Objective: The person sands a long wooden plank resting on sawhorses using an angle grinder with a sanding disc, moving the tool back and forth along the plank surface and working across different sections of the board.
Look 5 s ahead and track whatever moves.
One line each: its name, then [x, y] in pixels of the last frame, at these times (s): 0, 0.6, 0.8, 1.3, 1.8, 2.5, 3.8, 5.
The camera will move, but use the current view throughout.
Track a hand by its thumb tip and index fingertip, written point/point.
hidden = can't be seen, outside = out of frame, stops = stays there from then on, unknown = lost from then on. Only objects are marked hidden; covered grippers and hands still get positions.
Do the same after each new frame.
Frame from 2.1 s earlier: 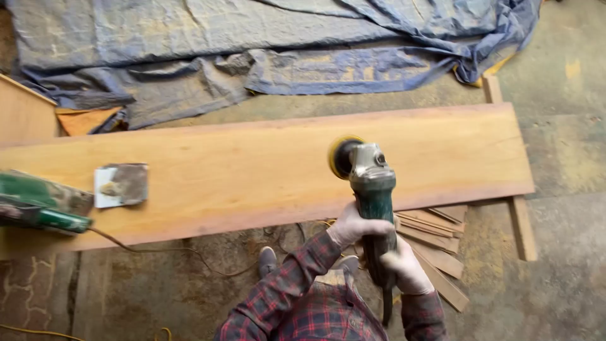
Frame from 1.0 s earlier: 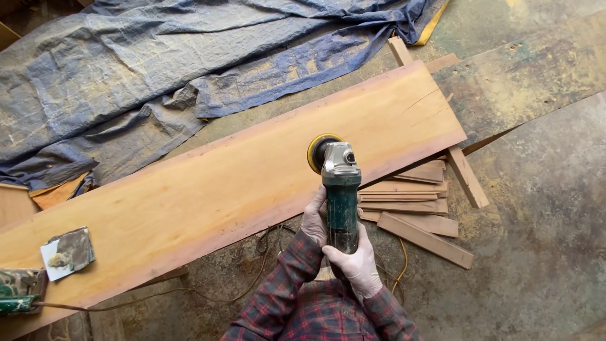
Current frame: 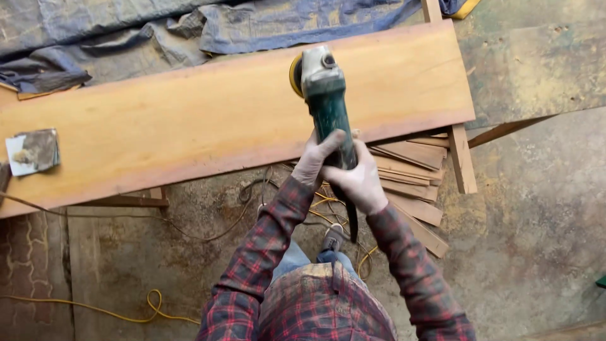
green angle grinder with yellow sanding disc: [328, 109] [334, 125] [350, 114] [430, 80] [454, 65] [316, 81] [464, 67] [254, 91]
left hand: [327, 125]/[343, 122] [355, 146]/[348, 137] [370, 133]/[359, 125] [448, 102]/[433, 96] [466, 84]/[451, 82] [332, 99]/[326, 98] [478, 88]/[461, 86] [277, 99]/[274, 102]
right hand: [323, 168]/[337, 147] [340, 169]/[345, 150] [357, 154]/[361, 140] [432, 116]/[436, 108] [445, 92]/[451, 84] [323, 114]/[325, 102] [458, 95]/[461, 90] [266, 123]/[270, 106]

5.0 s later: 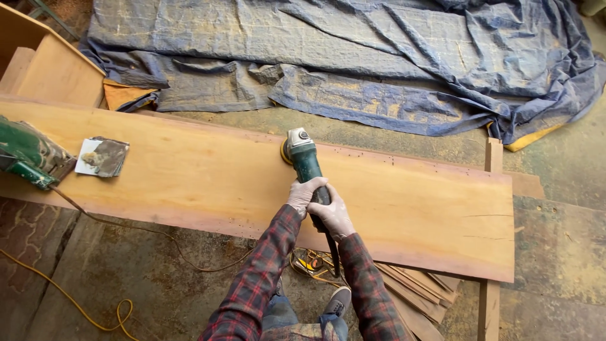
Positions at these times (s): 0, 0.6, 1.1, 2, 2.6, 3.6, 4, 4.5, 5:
green angle grinder with yellow sanding disc: [306, 166] [335, 170] [377, 176] [439, 187] [321, 166] [371, 177] [449, 191] [536, 215] [500, 213]
left hand: [324, 178]/[319, 177] [352, 188]/[347, 186] [391, 194]/[384, 191] [455, 208]/[443, 203] [338, 180]/[333, 180] [386, 197]/[380, 197] [458, 212]/[448, 209] [549, 241]/[529, 231] [512, 237]/[491, 228]
right hand: [308, 206]/[316, 187] [330, 211]/[338, 198] [372, 219]/[379, 203] [432, 226]/[438, 217] [320, 206]/[329, 192] [369, 218]/[376, 206] [446, 231]/[451, 220] [526, 251]/[528, 241] [488, 249]/[492, 241]

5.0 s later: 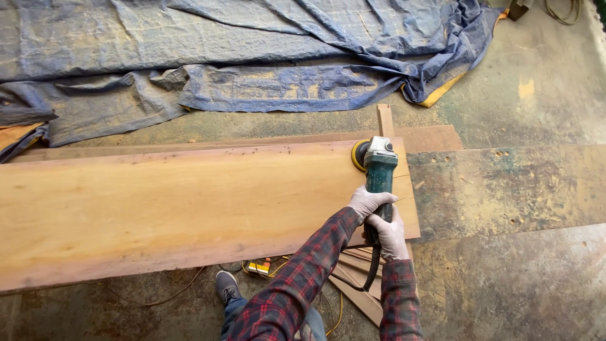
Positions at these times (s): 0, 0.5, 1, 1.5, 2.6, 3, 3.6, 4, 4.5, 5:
green angle grinder with yellow sanding disc: [380, 176] [305, 176] [187, 184] [228, 178] [191, 187] [287, 182] [261, 179] [167, 181] [217, 177] [222, 178]
left hand: [394, 196]/[382, 191] [324, 192]/[318, 189] [212, 194]/[213, 193] [252, 192]/[251, 189] [216, 199]/[216, 196] [307, 200]/[304, 195] [283, 196]/[279, 192] [196, 190]/[198, 188] [240, 190]/[239, 186] [246, 191]/[245, 190]
right hand: [368, 214]/[376, 204] [294, 219]/[307, 206] [185, 230]/[200, 207] [223, 225]/[238, 205] [188, 234]/[203, 213] [274, 228]/[288, 215] [251, 226]/[265, 212] [166, 228]/[182, 207] [209, 223]/[227, 207] [213, 225]/[228, 209]

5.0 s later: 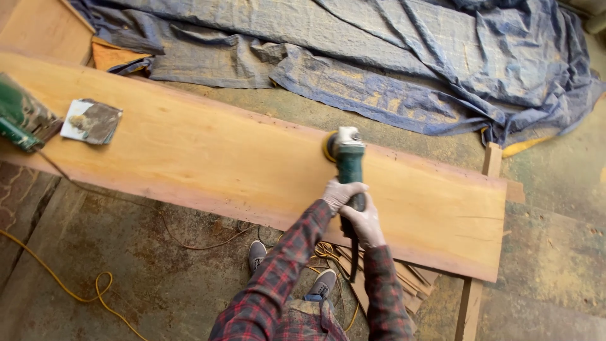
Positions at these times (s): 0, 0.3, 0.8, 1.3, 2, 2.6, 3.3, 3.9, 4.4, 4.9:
green angle grinder with yellow sanding disc: [349, 166] [328, 164] [440, 188] [526, 222] [472, 206] [332, 169] [369, 183] [354, 184] [397, 197] [333, 187]
left hand: [364, 185]/[357, 183] [342, 183]/[337, 183] [447, 209]/[437, 206] [534, 247]/[514, 240] [486, 227]/[467, 221] [346, 183]/[340, 184] [383, 202]/[375, 200] [369, 202]/[361, 199] [410, 218]/[399, 215] [346, 205]/[339, 202]
right hand: [340, 206]/[350, 196] [327, 208]/[337, 188] [434, 227]/[440, 220] [513, 254]/[514, 247] [458, 242]/[461, 237] [325, 212]/[335, 199] [355, 225]/[366, 216] [344, 227]/[355, 212] [380, 235]/[389, 228] [327, 234]/[342, 213]

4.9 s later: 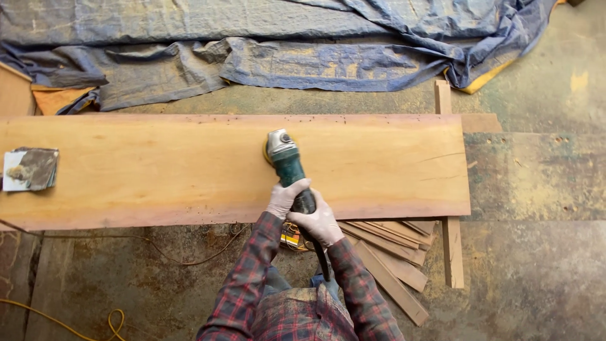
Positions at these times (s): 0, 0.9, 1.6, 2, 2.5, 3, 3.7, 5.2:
green angle grinder with yellow sanding disc: [288, 168] [390, 172] [268, 167] [332, 169] [358, 178] [375, 183] [402, 190] [454, 192]
left hand: [306, 182]/[302, 181] [405, 191]/[394, 189] [286, 180]/[282, 183] [348, 181]/[342, 182] [375, 194]/[365, 190] [391, 199]/[381, 194] [417, 209]/[406, 203] [469, 213]/[452, 207]
right hand: [289, 214]/[304, 190] [377, 212]/[386, 201] [269, 218]/[284, 194] [331, 215]/[340, 199] [354, 223]/[363, 208] [371, 230]/[378, 214] [390, 231]/[398, 222] [440, 231]/[445, 224]

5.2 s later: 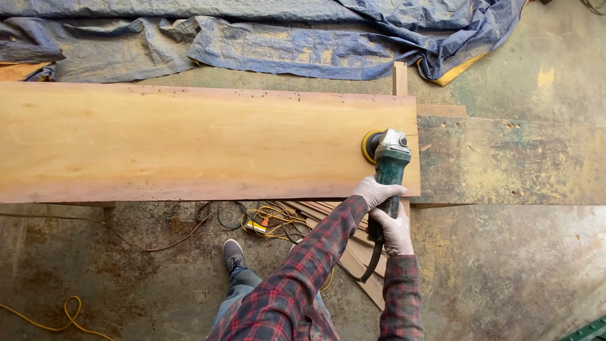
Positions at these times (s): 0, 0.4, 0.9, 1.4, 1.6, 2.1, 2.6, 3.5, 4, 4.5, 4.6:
green angle grinder with yellow sanding disc: [389, 170] [353, 173] [266, 175] [328, 173] [373, 177] [346, 175] [321, 179] [404, 189] [314, 184] [319, 188] [340, 189]
left hand: [403, 191]/[391, 187] [366, 194]/[358, 189] [286, 195]/[284, 194] [343, 192]/[338, 191] [388, 196]/[379, 194] [361, 194]/[354, 194] [336, 194]/[332, 194] [418, 211]/[408, 207] [330, 203]/[326, 204] [332, 209]/[326, 204] [353, 209]/[348, 206]
right hand: [371, 208]/[380, 202] [335, 214]/[347, 203] [258, 224]/[273, 205] [316, 220]/[328, 207] [358, 219]/[367, 213] [332, 219]/[343, 211] [312, 226]/[324, 210] [383, 226]/[393, 220] [304, 232]/[316, 217] [308, 239]/[321, 219] [329, 237]/[339, 221]

